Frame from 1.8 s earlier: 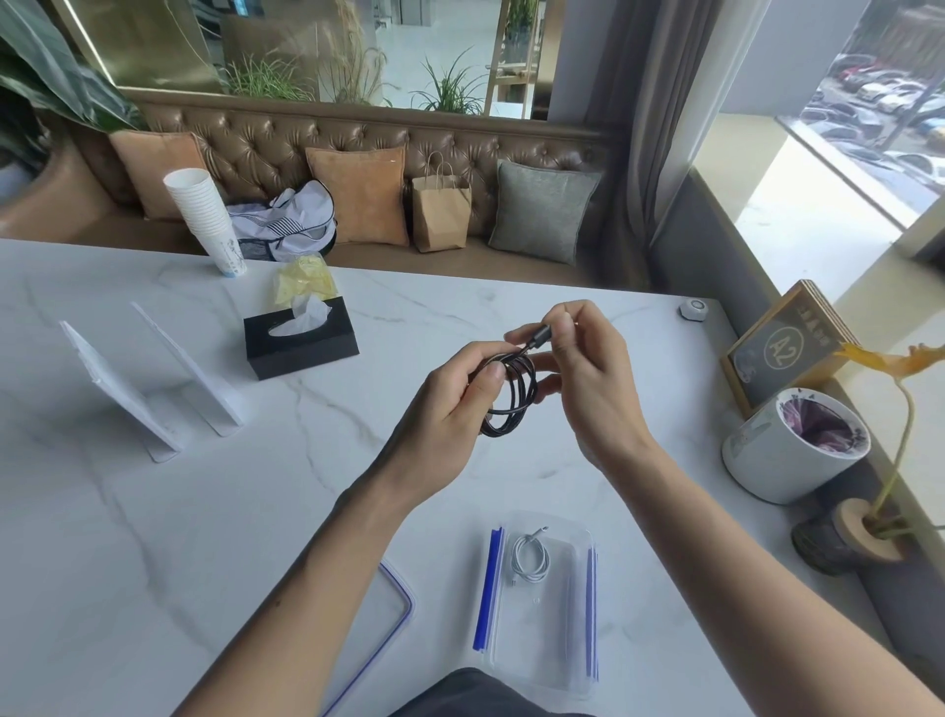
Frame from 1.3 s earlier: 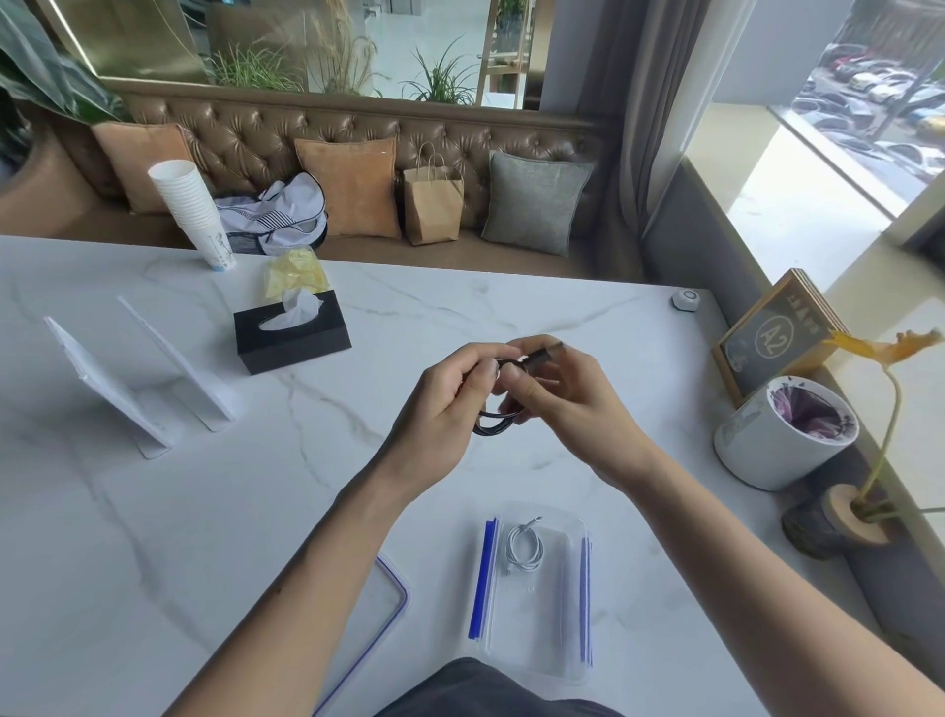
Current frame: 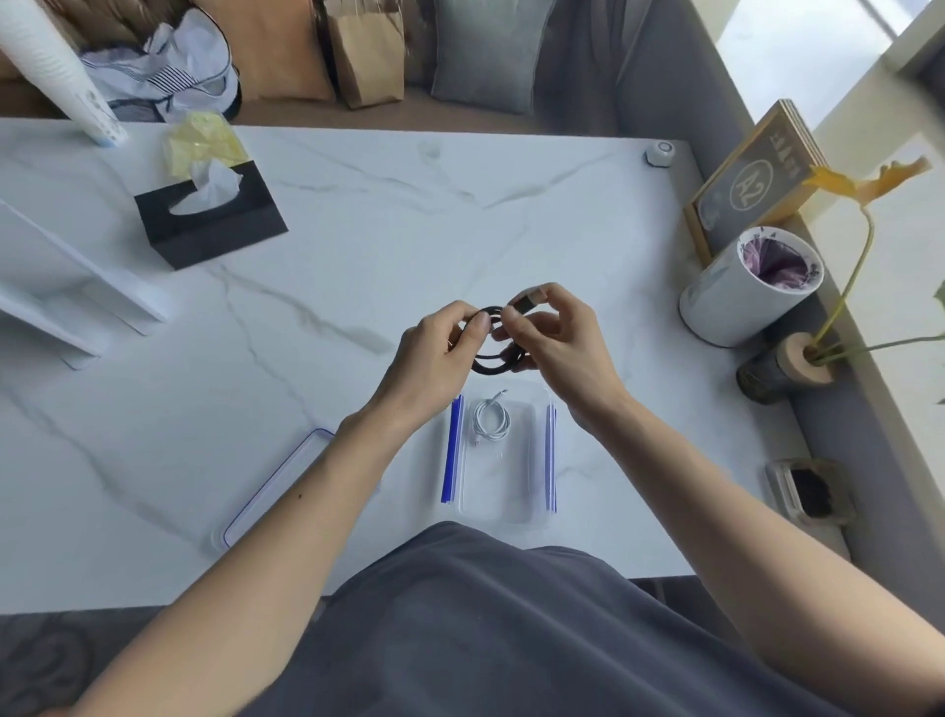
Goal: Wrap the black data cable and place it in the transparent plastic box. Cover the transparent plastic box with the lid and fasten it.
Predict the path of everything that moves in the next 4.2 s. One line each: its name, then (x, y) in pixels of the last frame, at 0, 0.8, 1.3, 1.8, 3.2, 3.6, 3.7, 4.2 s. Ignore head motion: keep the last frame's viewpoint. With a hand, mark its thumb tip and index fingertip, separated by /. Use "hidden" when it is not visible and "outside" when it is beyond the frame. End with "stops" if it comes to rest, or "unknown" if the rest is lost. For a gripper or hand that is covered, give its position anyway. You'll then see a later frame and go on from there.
coiled black data cable: (495, 340) (508, 439) (503, 459) (499, 456) (494, 469) stops
clear lid with blue rim: (281, 491) (281, 491) (281, 491) (281, 491) (281, 491) (271, 521) (266, 521) (239, 504)
left hand: (485, 318)/(491, 335) (487, 451)/(505, 439) (490, 470)/(505, 454) (488, 472)/(498, 458) (328, 471)/(321, 457) (248, 559)/(226, 560) (254, 566)/(238, 567) (239, 533)/(233, 552)
right hand: (506, 314)/(512, 321) (527, 439)/(523, 419) (527, 457)/(514, 440) (517, 460)/(510, 445) (400, 444)/(395, 417) (359, 474)/(361, 440) (360, 478)/(366, 445) (354, 448)/(360, 432)

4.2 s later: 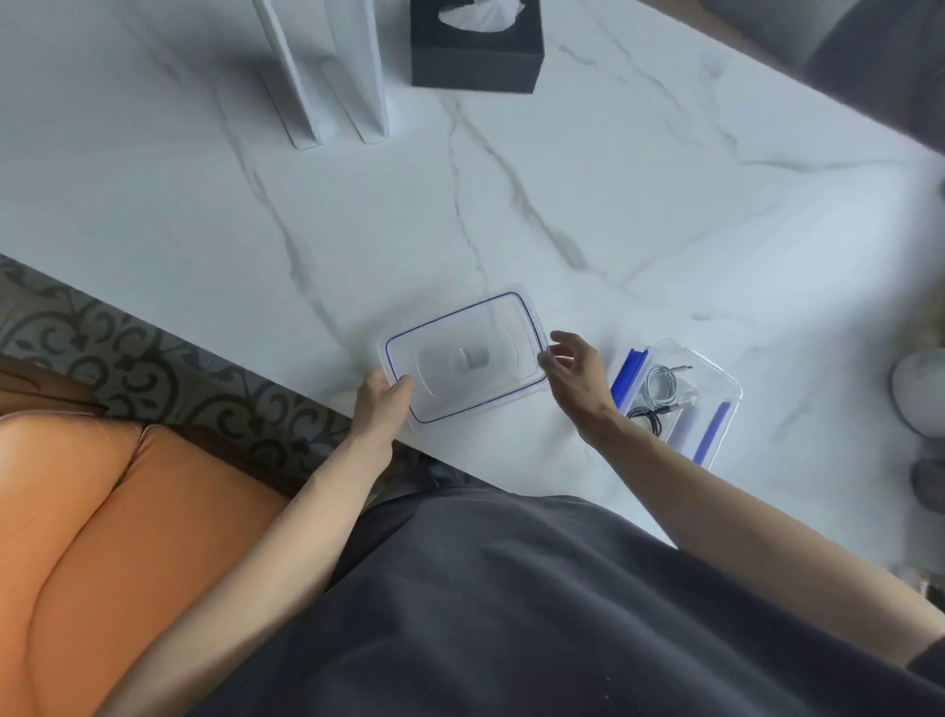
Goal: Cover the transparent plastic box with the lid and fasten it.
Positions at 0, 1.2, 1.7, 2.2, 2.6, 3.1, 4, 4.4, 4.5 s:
clear lid with blue rim: (465, 356) (702, 416) (685, 421) (675, 425) (675, 426) (676, 427) (671, 430) stops
left hand: (417, 375)/(404, 387) (715, 381)/(679, 351) (685, 384)/(661, 334) (668, 387)/(651, 346) (653, 390)/(647, 369) (636, 415)/(630, 400) (630, 424)/(612, 383) (623, 424)/(598, 369) (623, 424)/(599, 369)
right hand: (550, 351)/(552, 338) (752, 439)/(746, 436) (722, 445)/(723, 445) (713, 449)/(712, 452) (713, 447)/(714, 451) (709, 468)/(708, 467) (695, 479)/(729, 469) (691, 481)/(713, 469) (692, 482)/(710, 471)

